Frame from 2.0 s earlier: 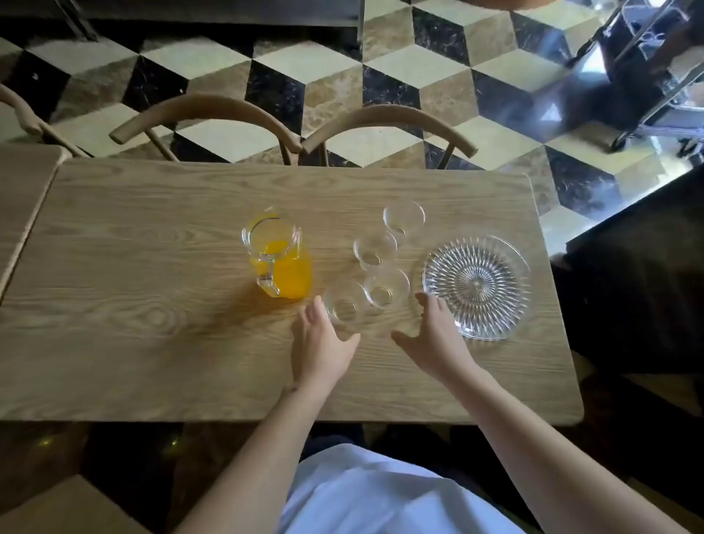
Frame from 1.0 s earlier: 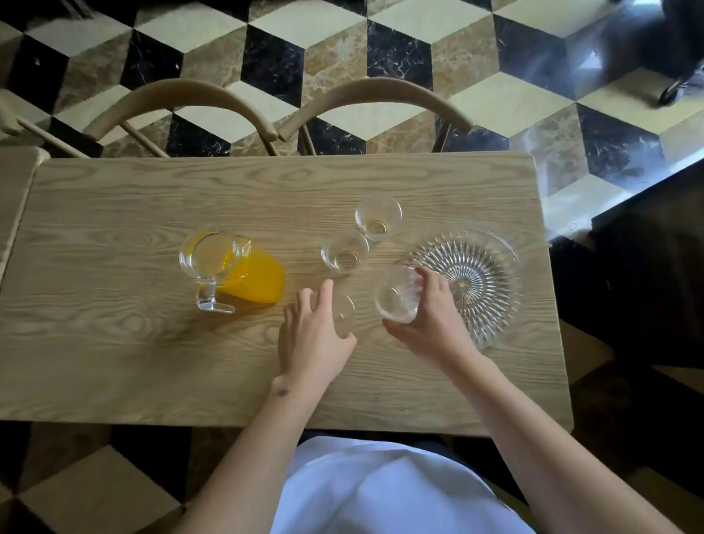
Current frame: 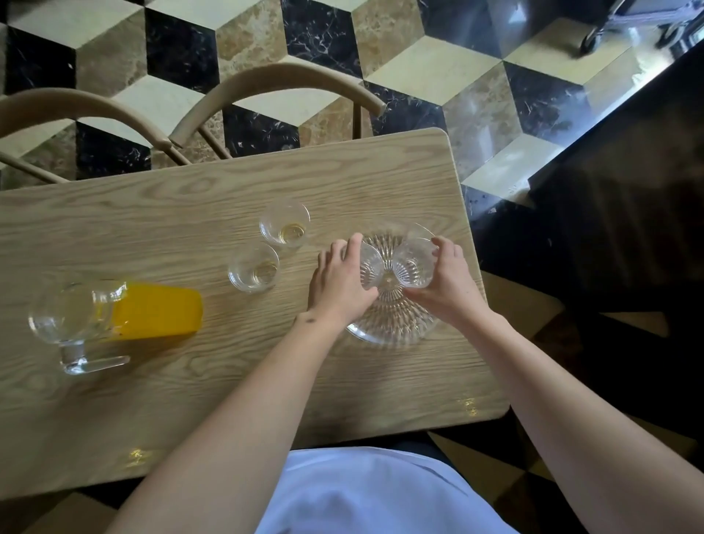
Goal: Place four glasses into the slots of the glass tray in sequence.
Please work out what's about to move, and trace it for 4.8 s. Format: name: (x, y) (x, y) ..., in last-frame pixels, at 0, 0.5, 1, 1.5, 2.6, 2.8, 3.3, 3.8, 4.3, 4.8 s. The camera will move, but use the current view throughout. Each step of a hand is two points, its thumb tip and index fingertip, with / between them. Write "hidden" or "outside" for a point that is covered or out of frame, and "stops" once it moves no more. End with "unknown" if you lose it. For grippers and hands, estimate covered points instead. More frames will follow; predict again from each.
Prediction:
clear drinking glass: (254, 268) (254, 268) (254, 268) (261, 262) (333, 322) (350, 327) (369, 318) (369, 309) stops
clear drinking glass: (286, 225) (286, 225) (286, 225) (286, 225) (429, 289) (431, 308) (425, 315) (422, 305) stops
left hand: (373, 288)/(358, 237) (377, 287)/(354, 238) (377, 286)/(355, 235) (286, 282)/(235, 245) (356, 346)/(302, 286) (375, 354)/(316, 294) (395, 342)/(337, 284) (344, 277)/(329, 277) (340, 282)/(340, 281) (343, 268)/(339, 276)
right hand: (400, 289)/(433, 237) (401, 287)/(432, 235) (399, 293)/(429, 237) (323, 243)/(322, 170) (400, 313)/(460, 241) (406, 329)/(459, 266) (400, 335)/(448, 270) (440, 269)/(455, 266) (440, 275)/(437, 275) (442, 257)/(440, 263)

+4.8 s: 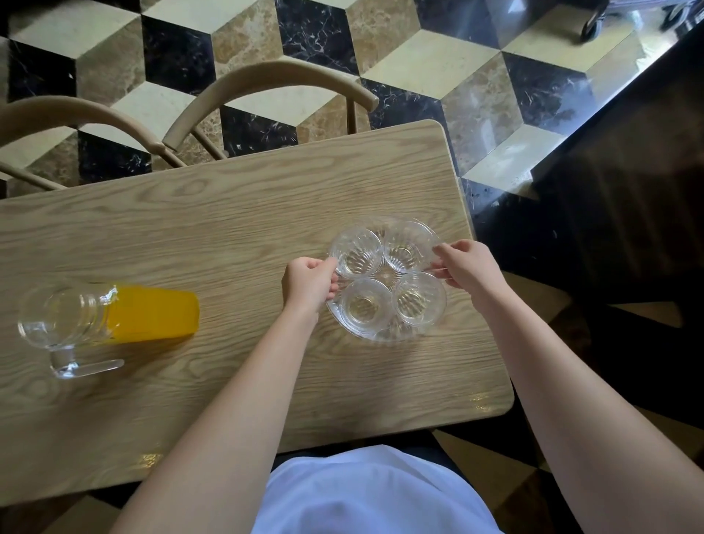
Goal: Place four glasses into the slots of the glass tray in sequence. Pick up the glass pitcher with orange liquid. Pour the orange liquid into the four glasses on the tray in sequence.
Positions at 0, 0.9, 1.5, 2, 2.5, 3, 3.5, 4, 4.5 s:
glass pitcher with handle: (109, 316) (109, 316) (109, 316) (100, 318) (143, 313) (235, 315) (397, 353) (514, 359) (510, 356)
left hand: (336, 265)/(333, 273) (341, 306)/(337, 310) (195, 370)/(193, 371) (9, 352)/(40, 326) (167, 351)/(129, 313) (244, 368)/(211, 317) (402, 420)/(360, 341) (548, 397)/(495, 353) (533, 382)/(486, 350)
right hand: (438, 250)/(435, 257) (445, 298)/(441, 291) (269, 324)/(270, 311) (88, 396)/(85, 367) (115, 348)/(128, 356) (211, 352)/(201, 374) (406, 390)/(385, 430) (525, 355)/(538, 360) (500, 334)/(521, 341)

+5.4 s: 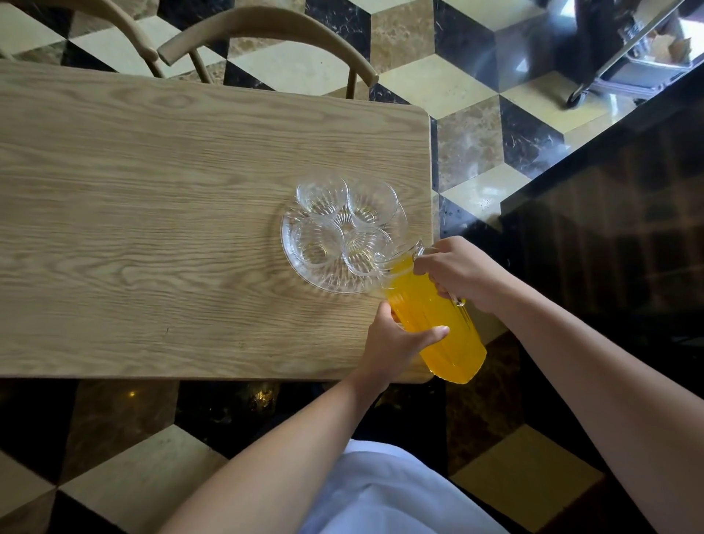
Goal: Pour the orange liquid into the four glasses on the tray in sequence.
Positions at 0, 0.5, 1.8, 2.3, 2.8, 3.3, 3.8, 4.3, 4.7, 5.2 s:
glass pitcher with handle: (433, 315) (435, 315) (442, 312) (441, 314) (443, 315) (443, 315) (439, 312) (448, 280) (448, 254) (448, 251)
left hand: (445, 329)/(415, 304) (447, 328)/(421, 305) (384, 303)/(414, 300) (373, 296)/(410, 302) (375, 297)/(412, 303) (380, 299)/(409, 302) (387, 304)/(400, 299) (402, 276)/(405, 272) (406, 257)/(409, 257) (402, 258)/(403, 260)
right hand: (411, 267)/(422, 274) (408, 264)/(420, 277) (412, 261)/(428, 270) (407, 262)/(422, 271) (408, 262)/(420, 269) (409, 261)/(420, 271) (414, 258)/(428, 273) (430, 229)/(444, 244) (429, 204)/(449, 211) (424, 202)/(440, 201)

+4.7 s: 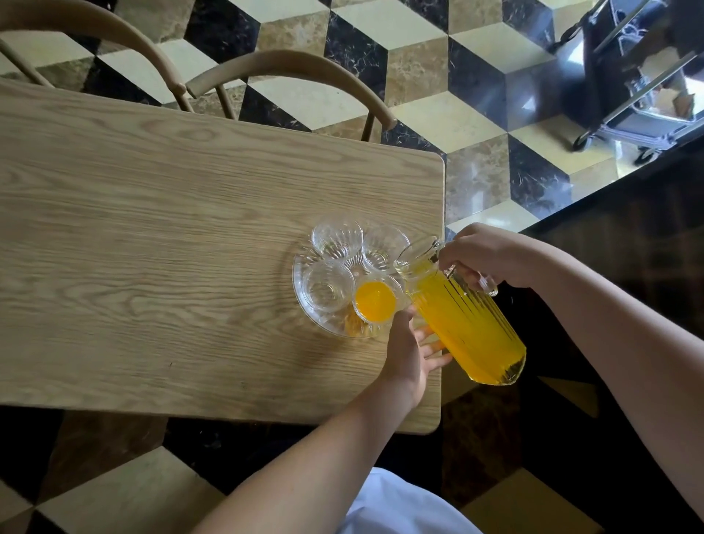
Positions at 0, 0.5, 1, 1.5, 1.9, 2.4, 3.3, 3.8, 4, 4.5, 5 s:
glass pitcher with handle: (460, 314) (460, 309) (461, 307) (462, 305) (462, 306) (463, 308) (462, 309) (462, 310) (462, 310) (455, 306) (432, 301)
left hand: (417, 312)/(419, 308) (413, 311)/(412, 309) (411, 309)/(413, 307) (413, 308)/(412, 307) (415, 310)/(414, 308) (416, 310)/(413, 310) (419, 306)/(417, 308) (413, 313)/(411, 309) (414, 316)/(410, 310) (403, 305)/(409, 297) (385, 305)/(394, 291)
right hand: (444, 264)/(464, 275) (439, 260)/(456, 264) (438, 256)/(453, 259) (438, 256)/(450, 256) (437, 257)/(448, 258) (434, 259)/(446, 261) (432, 258)/(445, 260) (432, 259)/(445, 260) (432, 259)/(444, 261) (438, 252)/(454, 255) (415, 247)/(431, 247)

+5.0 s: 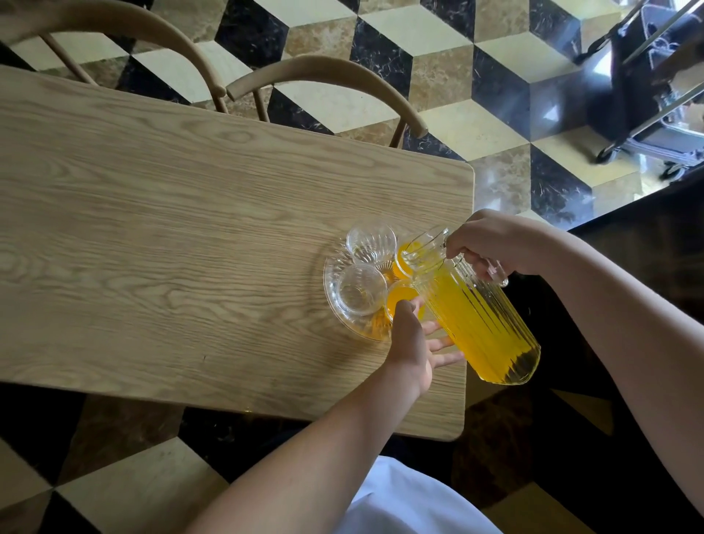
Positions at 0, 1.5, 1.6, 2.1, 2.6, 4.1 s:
glass pitcher with handle: (471, 309) (447, 292) stops
left hand: (419, 311)/(426, 298) (400, 295)/(403, 294) stops
right hand: (455, 255)/(472, 257) (417, 241)/(427, 238) (417, 241)/(428, 238) (418, 239)/(429, 236) (414, 240)/(422, 234) (411, 240)/(417, 229)

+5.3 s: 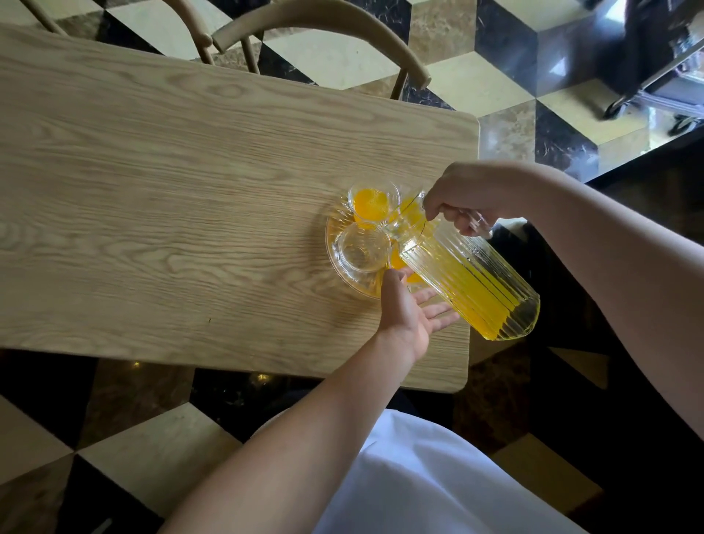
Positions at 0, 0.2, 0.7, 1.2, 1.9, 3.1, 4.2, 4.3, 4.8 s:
glass pitcher with handle: (464, 272) (464, 286) (457, 306) (459, 307) (461, 306) (461, 305) (461, 295) (462, 294) hidden
left hand: (413, 277)/(413, 272) (410, 288)/(411, 282) (399, 305)/(403, 296) (400, 308)/(402, 300) (401, 307)/(404, 299) (400, 306)/(406, 296) (395, 301)/(405, 293) stops
right hand: (432, 219)/(444, 213) (430, 232)/(444, 225) (417, 249)/(428, 244) (415, 249)/(424, 243) (413, 251)/(419, 240) (404, 248)/(408, 237) (392, 242)/(391, 234) (390, 242)/(389, 235) unknown

